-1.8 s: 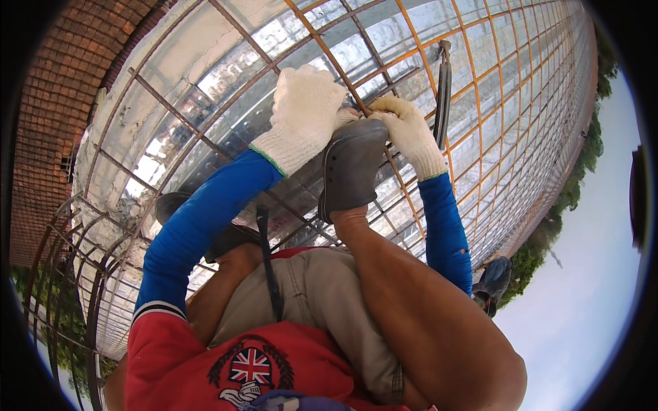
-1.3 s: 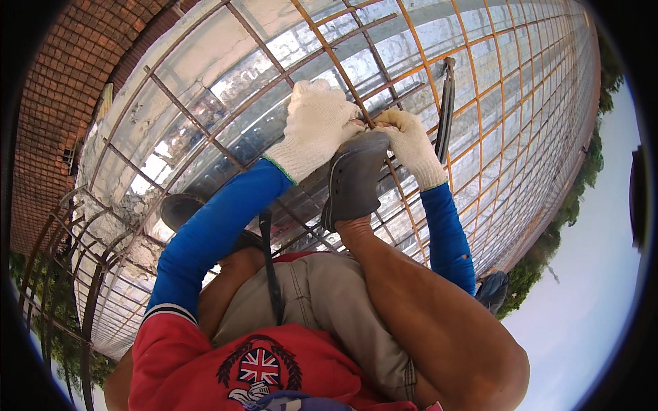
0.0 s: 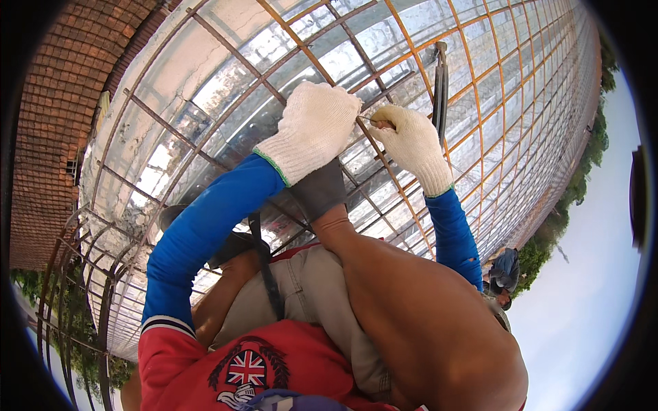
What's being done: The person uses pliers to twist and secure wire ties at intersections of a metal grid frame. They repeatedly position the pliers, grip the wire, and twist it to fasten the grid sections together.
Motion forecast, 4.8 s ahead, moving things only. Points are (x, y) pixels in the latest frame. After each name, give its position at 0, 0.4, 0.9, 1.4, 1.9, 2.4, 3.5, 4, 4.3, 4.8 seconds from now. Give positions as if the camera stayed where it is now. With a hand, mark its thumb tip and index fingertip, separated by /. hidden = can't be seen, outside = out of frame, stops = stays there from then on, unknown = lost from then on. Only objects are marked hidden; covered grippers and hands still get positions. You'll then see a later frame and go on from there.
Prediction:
thin metal tie wire: (364, 117) (380, 128) (356, 119) (375, 129) (377, 136) (382, 129) (380, 138) (377, 136) (378, 136) (370, 137)
left hand: (346, 128)/(340, 116) (357, 131)/(353, 121) (337, 123)/(336, 108) (370, 136)/(364, 124) (369, 114)/(368, 121) (370, 117)/(374, 123) (367, 128)/(373, 131) (368, 133)/(376, 133) (370, 138)/(374, 145) (365, 145)/(364, 148)
right hand: (372, 129)/(377, 121) (369, 131)/(369, 124) (368, 136)/(371, 129) (376, 134)/(375, 129) (382, 133)/(378, 126) (385, 133)/(383, 120) (377, 141)/(379, 140) (378, 138)/(372, 130) (373, 134)/(371, 130) (371, 124)/(370, 123)

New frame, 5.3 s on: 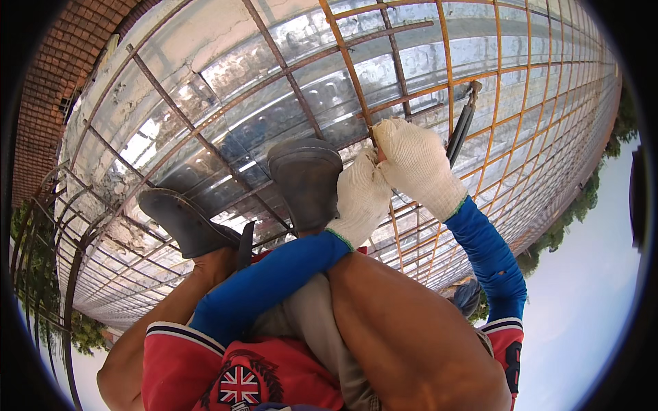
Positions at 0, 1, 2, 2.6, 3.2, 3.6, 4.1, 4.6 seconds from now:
black-handled steel pincer pliers: (462, 126) (462, 126) (523, 137) (415, 214) (420, 209) (422, 206) (423, 206) (410, 194)
thin metal tie wire: (373, 141) (376, 142) (389, 156) (381, 161) (382, 159) (382, 160) (380, 158) hidden
left hand: (383, 162)/(379, 161) (393, 185)/(395, 192) (407, 186)/(411, 193) (413, 192)/(413, 203) (418, 183)/(419, 197) (416, 179)/(421, 193) (415, 173)/(421, 189) (408, 150)/(408, 170)
right hand: (384, 150)/(385, 141) (383, 159)/(383, 149) (485, 159)/(505, 149) (412, 244)/(425, 227) (432, 232)/(437, 220) (437, 228)/(445, 214) (431, 235)/(427, 218) (425, 241)/(436, 217)

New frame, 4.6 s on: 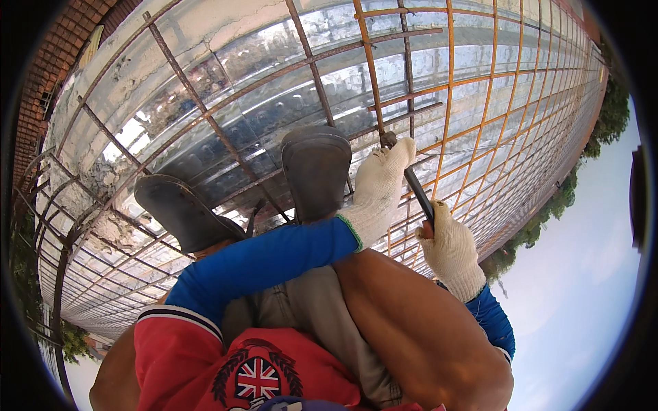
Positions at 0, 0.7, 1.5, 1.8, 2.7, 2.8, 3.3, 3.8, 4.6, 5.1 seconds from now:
black-handled steel pincer pliers: (413, 183) (416, 209) (417, 210) (414, 196) (408, 202) (411, 201) (421, 200) (413, 200) stops
left hand: (411, 142)/(407, 162) (417, 145)/(414, 157) (417, 148)/(411, 152) (414, 138)/(413, 153) (403, 135)/(407, 160) (406, 134)/(412, 161) (417, 136)/(421, 165) (413, 144)/(413, 165) (418, 143)/(410, 169) (414, 146)/(410, 172)
right hand: (423, 228)/(432, 206) (441, 178)/(436, 149) (408, 228)/(411, 205) (406, 229)/(421, 223) (409, 260)/(403, 244) (408, 261)/(410, 246) (411, 255)/(412, 242) (416, 238)/(402, 234) (434, 227)/(420, 216) (424, 232)/(415, 230)

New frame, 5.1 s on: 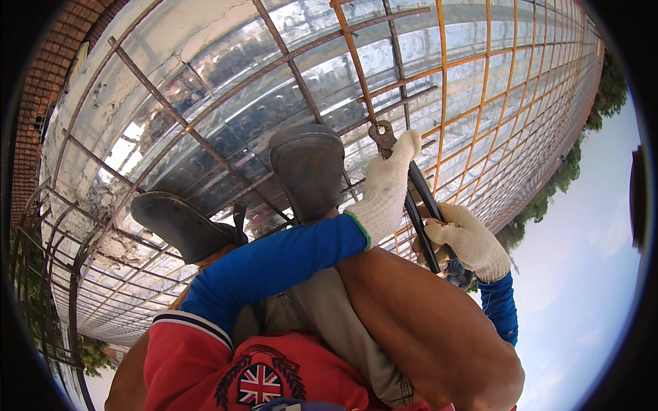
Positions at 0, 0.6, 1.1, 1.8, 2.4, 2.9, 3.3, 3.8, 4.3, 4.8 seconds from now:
left hand: (411, 135)/(409, 161) (416, 140)/(410, 167) (409, 143)/(409, 160) (412, 136)/(413, 165) (420, 137)/(413, 163) (416, 135)/(418, 160) (410, 136)/(416, 160) (411, 131)/(414, 157) (412, 143)/(413, 161) (424, 152)/(420, 168)
right hand: (426, 225)/(417, 223) (412, 238)/(421, 231) (416, 238)/(427, 213) (420, 252)/(422, 235) (418, 247)/(410, 225) (417, 240)/(434, 219) (411, 239)/(413, 218) (420, 226)/(433, 205) (406, 240)/(423, 227) (429, 233)/(410, 234)

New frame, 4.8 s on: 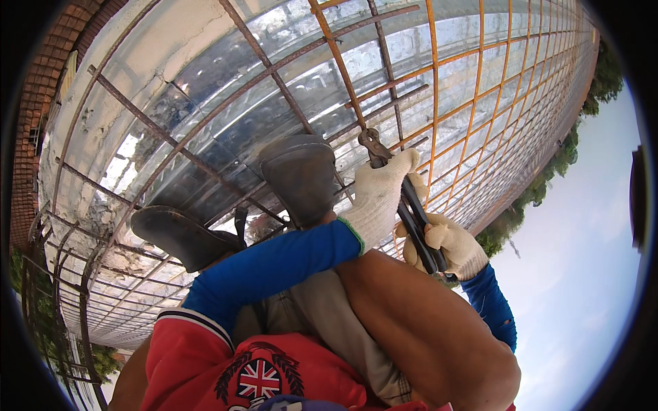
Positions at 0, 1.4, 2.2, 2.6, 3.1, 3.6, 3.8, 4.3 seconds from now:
black-handled steel pincer pliers: (409, 201) (417, 178) (407, 187) (422, 191) (396, 172) (406, 156) (403, 149) (434, 159)
left hand: (415, 152)/(412, 168) (408, 135)/(412, 150) (396, 131)/(412, 150) (431, 140)/(428, 151) (422, 124)/(401, 132) (416, 125)/(408, 135) (404, 132)/(407, 134) (396, 120)/(395, 124)
right hand: (422, 234)/(403, 233) (426, 220)/(439, 202) (415, 232)/(418, 217) (410, 233)/(410, 215) (398, 210)/(415, 189) (399, 175)/(408, 155) (398, 174)/(407, 155) (431, 193)/(434, 182)

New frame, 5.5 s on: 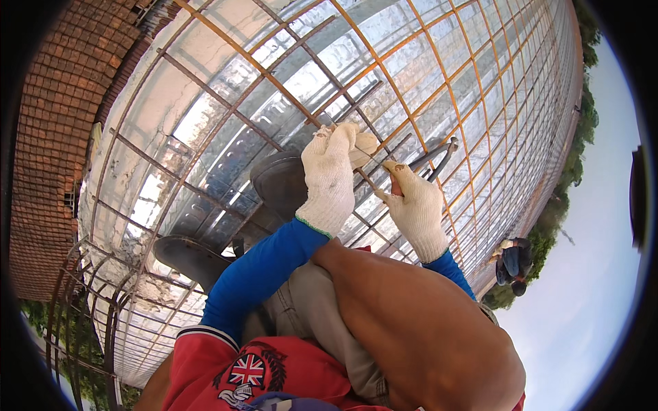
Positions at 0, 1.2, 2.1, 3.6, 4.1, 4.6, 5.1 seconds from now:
thin metal tie wire: (376, 157) (372, 188) (388, 90) (370, 79) (355, 79) (366, 77) (401, 82)
left hand: (344, 123)/(354, 126) (359, 155)/(369, 163) (327, 108)/(327, 88) (316, 114)/(305, 106) (314, 92)/(313, 72) (310, 83)/(315, 67) (268, 126)/(267, 114)
right hand: (380, 189)/(387, 166) (379, 207)/(374, 192) (402, 101)/(397, 88) (395, 90)/(393, 82) (379, 89)/(377, 73) (387, 87)/(380, 73) (406, 106)/(411, 97)

